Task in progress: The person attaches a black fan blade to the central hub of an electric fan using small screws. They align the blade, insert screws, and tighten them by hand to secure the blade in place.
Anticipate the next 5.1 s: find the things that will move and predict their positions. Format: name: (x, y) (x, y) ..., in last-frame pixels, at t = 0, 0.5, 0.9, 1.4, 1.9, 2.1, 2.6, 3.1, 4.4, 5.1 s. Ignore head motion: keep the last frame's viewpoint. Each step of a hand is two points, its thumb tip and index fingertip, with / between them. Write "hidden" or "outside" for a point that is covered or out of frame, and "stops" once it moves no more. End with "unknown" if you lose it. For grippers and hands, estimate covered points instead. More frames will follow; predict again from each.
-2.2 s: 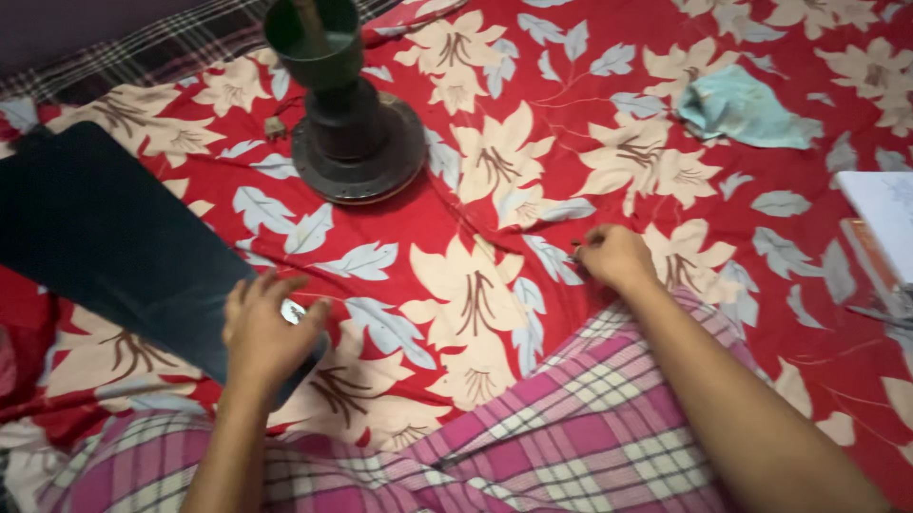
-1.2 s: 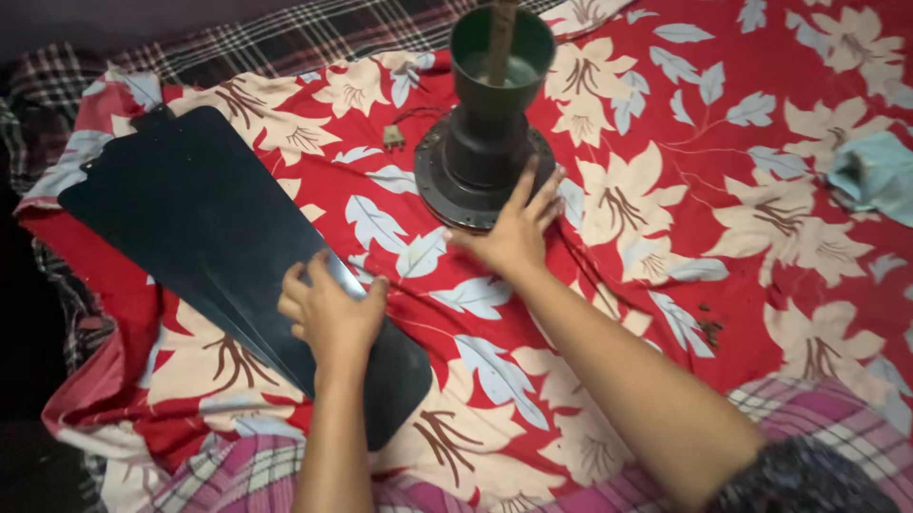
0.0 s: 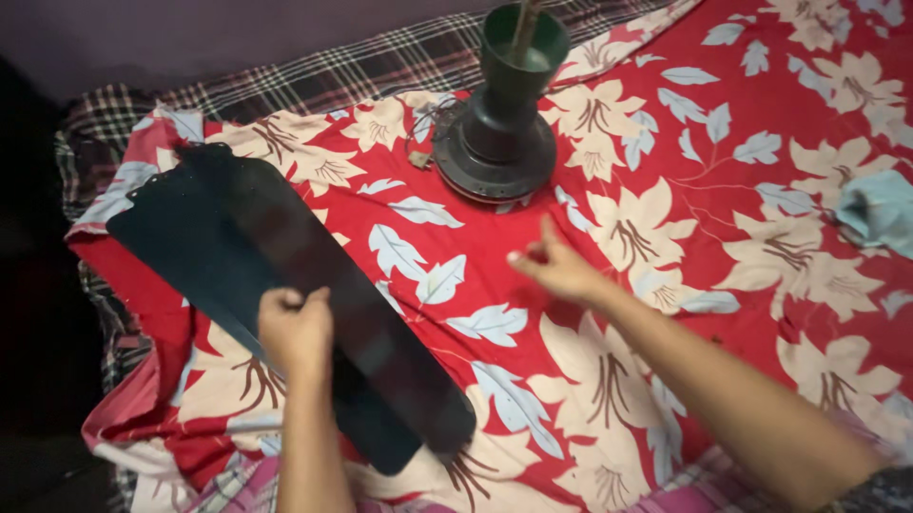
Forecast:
black fan blade: (325, 292) (545, 304) (682, 314) (626, 319) (626, 319) (626, 319) (626, 319) (626, 319) (591, 326) (607, 311)
fan motor hub with green cup: (495, 135) (495, 135) (495, 135) (490, 144) (479, 142) (482, 148) (399, 197) (377, 210) stops
left hand: (323, 288)/(298, 302) (570, 359)/(556, 354) (565, 368)/(562, 341) (453, 172)/(434, 172) (444, 161)/(437, 170) (450, 172)/(445, 183) (389, 258)/(394, 267) (393, 286)/(375, 296) (450, 312)/(434, 281) (449, 312)/(440, 278)
right hand: (510, 256)/(550, 216) (605, 311)/(624, 313) (745, 309)/(769, 320) (625, 216)/(644, 180) (455, 141)/(510, 94) (473, 159)/(517, 109) (403, 221)/(401, 161) (484, 276)/(504, 213) (485, 265)/(515, 216) (545, 386)/(538, 284)

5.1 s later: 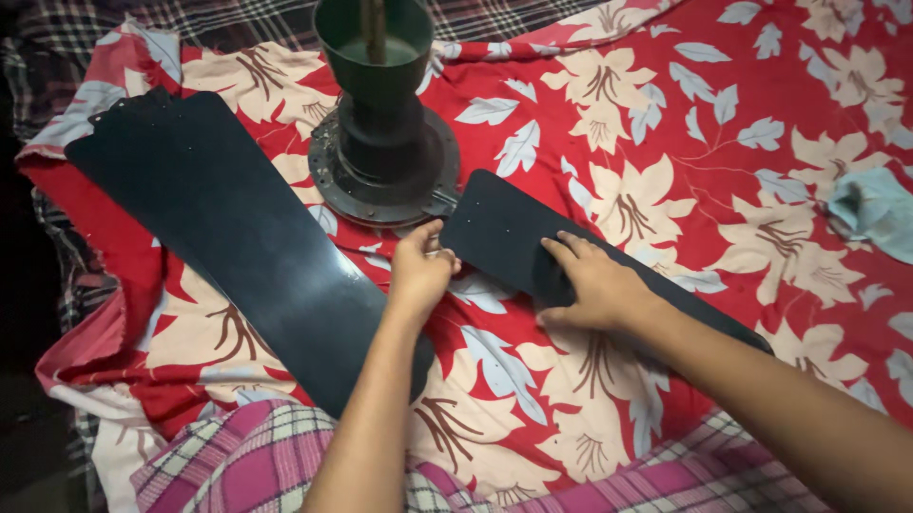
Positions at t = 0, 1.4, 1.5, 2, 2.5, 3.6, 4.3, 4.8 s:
black fan blade: (592, 271) (568, 303) (565, 300) (681, 214) (679, 234) (561, 311) (563, 307) (571, 310)
left hand: (449, 253)/(441, 220) (449, 238)/(445, 221) (449, 235)/(446, 223) (469, 222)/(469, 213) (433, 204)/(450, 200) (433, 253)/(425, 215) (432, 258)/(419, 237) (438, 258)/(425, 235)
right hand: (542, 329)/(542, 232) (637, 343)/(638, 318) (632, 339)/(630, 307) (706, 248)/(731, 222) (721, 302)/(699, 260) (636, 331)/(640, 295) (703, 315)/(724, 323) (706, 279)/(704, 287)

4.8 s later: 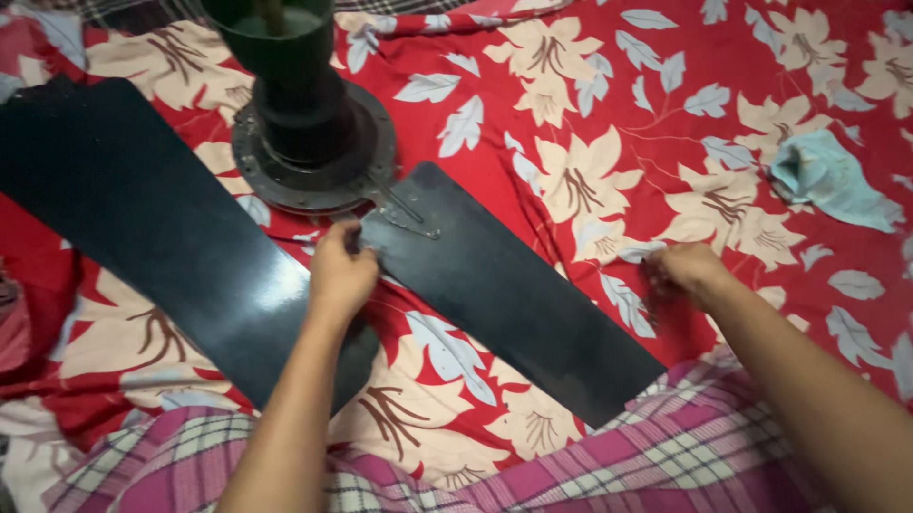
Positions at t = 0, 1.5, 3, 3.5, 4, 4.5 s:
black fan blade: (511, 294) (502, 296) (474, 284) stops
left hand: (371, 247)/(358, 223) (377, 244)/(356, 220) (363, 288)/(400, 272) (385, 329)/(380, 311) (419, 327)/(421, 315) (415, 304)/(413, 303)
right hand: (649, 256)/(647, 264) (592, 237)/(593, 247) (430, 273)/(415, 268) (439, 275)/(441, 277) (461, 307)/(465, 305) (475, 309)/(472, 299)

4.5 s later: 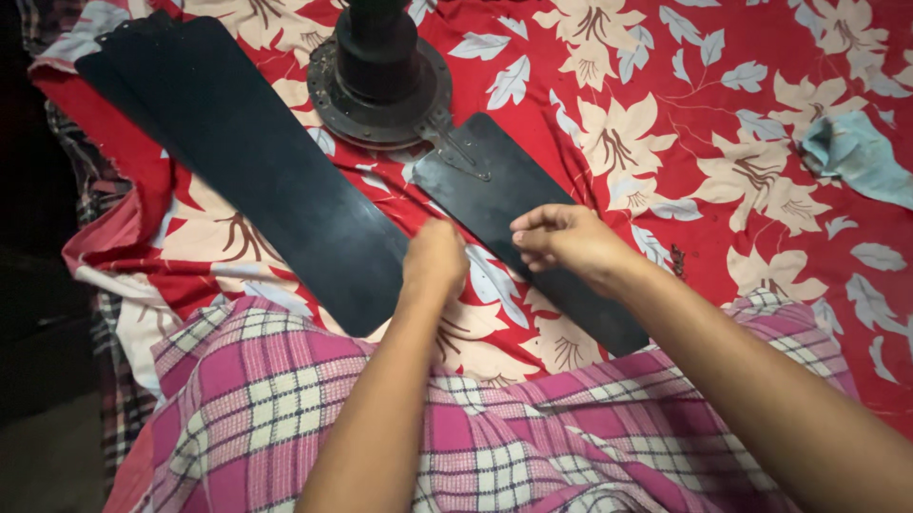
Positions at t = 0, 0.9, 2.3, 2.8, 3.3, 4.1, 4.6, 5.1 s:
black fan blade: (521, 207) (521, 207) (521, 207) (521, 207) (521, 207) (534, 205) (512, 229) (528, 220)
small dark screw: hidden (489, 217) (482, 218) (480, 215) (474, 200) hidden hidden hidden
left hand: (460, 241)/(457, 241) (484, 226)/(482, 215) (488, 228)/(482, 215) (486, 228)/(481, 218) (459, 209)/(448, 187) (430, 184)/(416, 173) (435, 184)/(417, 175) (446, 157)/(436, 149)
right hand: (519, 238)/(516, 232) (507, 219)/(500, 217) (496, 211)/(495, 228) (497, 209)/(495, 229) (483, 199)/(483, 216) (460, 121)/(468, 128) (430, 122)/(440, 117) (437, 114)/(442, 103)

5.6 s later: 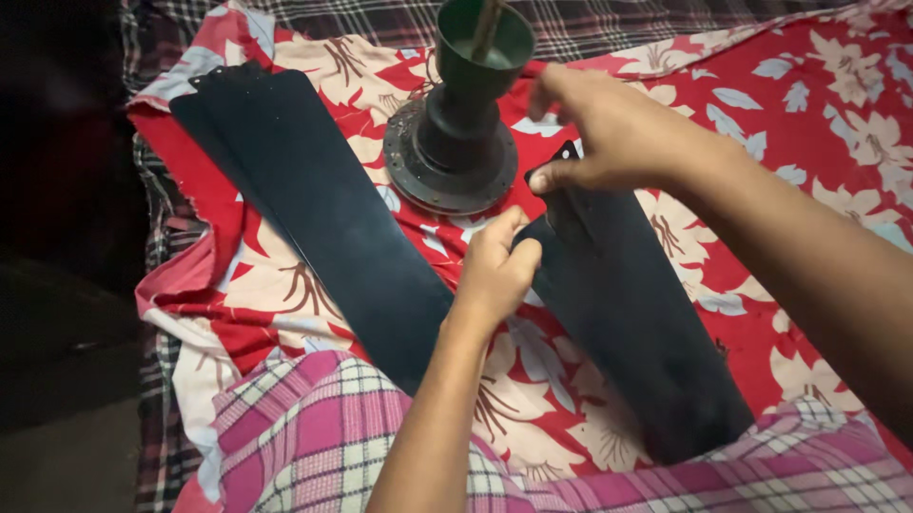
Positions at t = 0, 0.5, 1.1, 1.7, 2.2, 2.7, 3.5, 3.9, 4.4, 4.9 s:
black fan blade: (638, 313) (600, 320) (599, 305) (605, 321) stops
left hand: (530, 244)/(529, 246) (510, 235)/(487, 230) (504, 227)/(487, 229) (495, 234)/(476, 235) (496, 238)/(473, 239) stops
right hand: (536, 181)/(536, 113) (494, 194)/(499, 172) (498, 192)/(509, 189) (490, 197)/(504, 197) (498, 198)/(506, 197) (497, 183)/(508, 180) (495, 200)/(502, 188) (492, 202)/(509, 201) (496, 203)/(495, 188) (496, 211)/(507, 201)

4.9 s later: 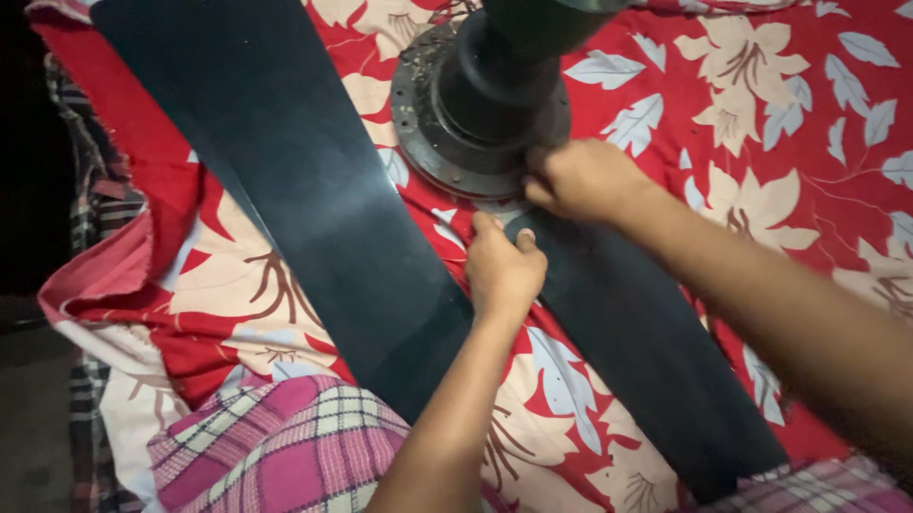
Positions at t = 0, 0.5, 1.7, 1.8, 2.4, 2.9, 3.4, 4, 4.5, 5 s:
black fan blade: (649, 342) (645, 349) (726, 406) (722, 394) (677, 356) (683, 364) (687, 376) (646, 464) (674, 470) outside
left hand: (524, 231)/(494, 222) (524, 212)/(522, 235) (517, 215)/(526, 224) (515, 210)/(523, 222) (520, 226)/(508, 226) (519, 228)/(508, 230) (525, 234)/(514, 237) (569, 378)/(562, 370) (627, 453)/(570, 407) (559, 457)/(502, 399)
right hand: (532, 190)/(547, 176) (585, 342)/(583, 236) (571, 238)/(574, 225) (565, 187)/(565, 177) (510, 165)/(533, 177) (515, 151)/(525, 189) (595, 210)/(633, 189) (669, 369)/(631, 388) (690, 383)/(683, 381) outside/(699, 463)

